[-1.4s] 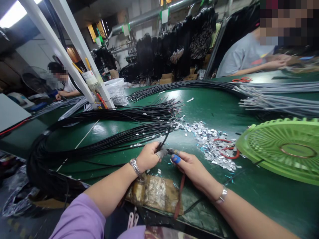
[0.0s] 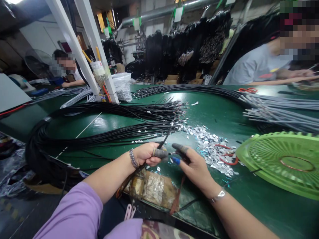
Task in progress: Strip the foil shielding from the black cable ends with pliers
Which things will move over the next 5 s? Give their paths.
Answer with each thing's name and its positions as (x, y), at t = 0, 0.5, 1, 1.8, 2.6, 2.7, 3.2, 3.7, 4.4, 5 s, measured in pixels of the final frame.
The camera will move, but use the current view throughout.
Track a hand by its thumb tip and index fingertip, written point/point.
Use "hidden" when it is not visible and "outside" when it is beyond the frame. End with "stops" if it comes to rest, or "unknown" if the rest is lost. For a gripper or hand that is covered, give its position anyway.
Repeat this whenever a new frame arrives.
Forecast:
small bunch of black cables: (161, 145) (164, 147) (164, 147) (167, 151) (155, 139) (157, 139) (162, 143) (163, 144) (163, 144) (165, 150)
small pliers with red strap: (182, 157) (185, 165) (185, 167) (183, 156) (178, 161) (178, 159) (177, 156) (176, 156) (183, 154) (183, 157)
left hand: (171, 154)/(164, 159) (175, 157)/(166, 160) (176, 158)/(166, 161) (173, 161)/(167, 161) (166, 140)/(160, 145) (168, 145)/(162, 148) (172, 152)/(165, 154) (172, 155)/(165, 156) (172, 154)/(166, 155) (176, 158)/(166, 164)
right hand: (176, 156)/(170, 149) (186, 162)/(173, 155) (185, 164)/(173, 157) (174, 161)/(176, 158) (168, 160)/(173, 164) (171, 157)/(173, 160) (176, 157)/(172, 158) (179, 158)/(172, 156) (175, 153)/(171, 154) (175, 156)/(172, 159)

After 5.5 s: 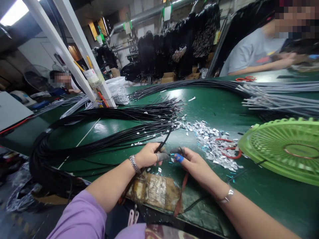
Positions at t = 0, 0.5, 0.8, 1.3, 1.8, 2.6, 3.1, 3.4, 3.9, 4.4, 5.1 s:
small bunch of black cables: (161, 145) (159, 146) (160, 147) (160, 147) (160, 147) (163, 149) (165, 154) stops
small pliers with red strap: (182, 154) (180, 157) (177, 158) (176, 158) (175, 159) (181, 155) (181, 157) (181, 158) (181, 155) (179, 156) (180, 159)
left hand: (172, 157)/(164, 156) (167, 154)/(162, 156) (168, 156)/(163, 157) (169, 157)/(163, 156) (173, 156)/(164, 157) (169, 159)/(165, 158) (175, 166)/(165, 164) (173, 165)/(163, 165) (169, 162)/(162, 164) (169, 159)/(164, 161) (174, 167)/(163, 170)
right hand: (174, 152)/(171, 155) (180, 157)/(176, 158) (180, 157)/(176, 159) (181, 158)/(175, 159) (179, 158)/(177, 165) (171, 155)/(173, 157) (174, 161)/(175, 160) (174, 161)/(174, 160) (172, 156)/(174, 160) (172, 157)/(175, 159) (172, 158)/(174, 163)

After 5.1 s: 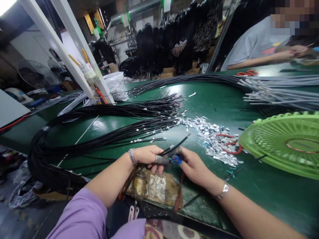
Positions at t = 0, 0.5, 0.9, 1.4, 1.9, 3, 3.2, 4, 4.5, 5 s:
small bunch of black cables: (166, 152) (159, 142) (161, 143) (164, 144) (165, 147) (166, 148) (165, 146) (162, 147) (160, 141) (164, 148)
left hand: (174, 163)/(163, 167) (170, 147)/(161, 154) (169, 149)/(160, 156) (168, 150)/(163, 156) (163, 150)/(162, 155) (168, 154)/(162, 159) (170, 154)/(162, 159) (168, 159)/(160, 162) (166, 147)/(161, 153) (165, 153)/(162, 154)
right hand: (172, 154)/(174, 159) (174, 152)/(171, 153) (173, 152)/(173, 155) (169, 153)/(172, 159) (169, 156)/(171, 162) (168, 152)/(171, 153) (173, 148)/(173, 153) (170, 155)/(173, 154) (175, 152)/(175, 150) (174, 151)/(177, 154)

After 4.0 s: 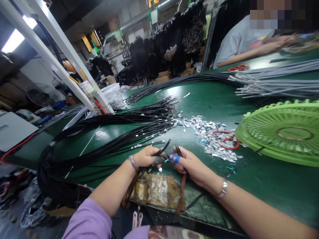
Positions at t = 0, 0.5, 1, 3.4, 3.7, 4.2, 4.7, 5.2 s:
small bunch of black cables: (160, 151) (159, 145) (164, 151) (167, 151) (167, 150) (160, 147) (158, 146) (163, 150)
small pliers with red strap: (178, 153) (181, 153) (179, 151) hidden (179, 154) (181, 151) (186, 151) (181, 152)
left hand: (167, 162)/(161, 165) (165, 150)/(161, 156) (166, 156)/(162, 158) (170, 163)/(171, 164) (169, 157)/(167, 160) (170, 157)/(164, 159) (168, 153)/(161, 156) (170, 160)/(164, 161)
right hand: (167, 157)/(171, 156) (173, 154)/(173, 153) (172, 153)/(176, 155) unknown

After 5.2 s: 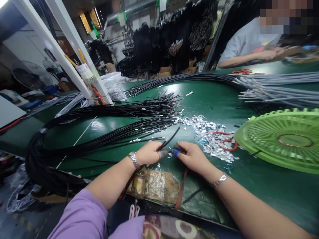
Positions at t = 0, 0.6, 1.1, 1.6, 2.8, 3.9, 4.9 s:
small pliers with red strap: (180, 149) (183, 149) (181, 150) (201, 138) (185, 146) (184, 146) (181, 148)
left hand: (169, 156)/(162, 157) (171, 158)/(164, 159) (166, 151)/(161, 154) (166, 149)/(160, 152) (170, 150)/(162, 152) stops
right hand: (171, 155)/(177, 158) (171, 155)/(176, 157) (170, 149)/(175, 153) (181, 136)/(188, 141) (173, 146)/(173, 151) (174, 145)/(172, 150) (168, 150)/(172, 153)

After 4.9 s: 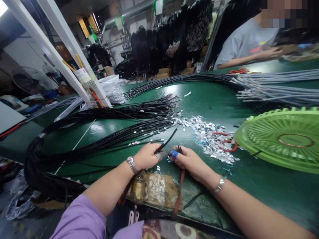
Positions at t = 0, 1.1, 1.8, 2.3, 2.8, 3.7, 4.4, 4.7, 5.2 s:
small bunch of black cables: (161, 147) (163, 148) (164, 147) (159, 145) (158, 145) (153, 149) (107, 236) (117, 237) outside
small pliers with red strap: (180, 151) (183, 148) (182, 151) (187, 149) (178, 157) (182, 153) (179, 204) outside outside
left hand: (169, 154)/(164, 156) (167, 156)/(166, 155) (165, 156)/(163, 153) (164, 152)/(162, 154) (170, 155)/(162, 157) (167, 167)/(157, 164) outside outside outside
right hand: (167, 153)/(172, 156) (171, 147)/(177, 152) (168, 152)/(172, 149) (177, 148)/(175, 147) (180, 157)/(170, 157) (169, 157)/(173, 158) (166, 209)/(163, 211) outside outside

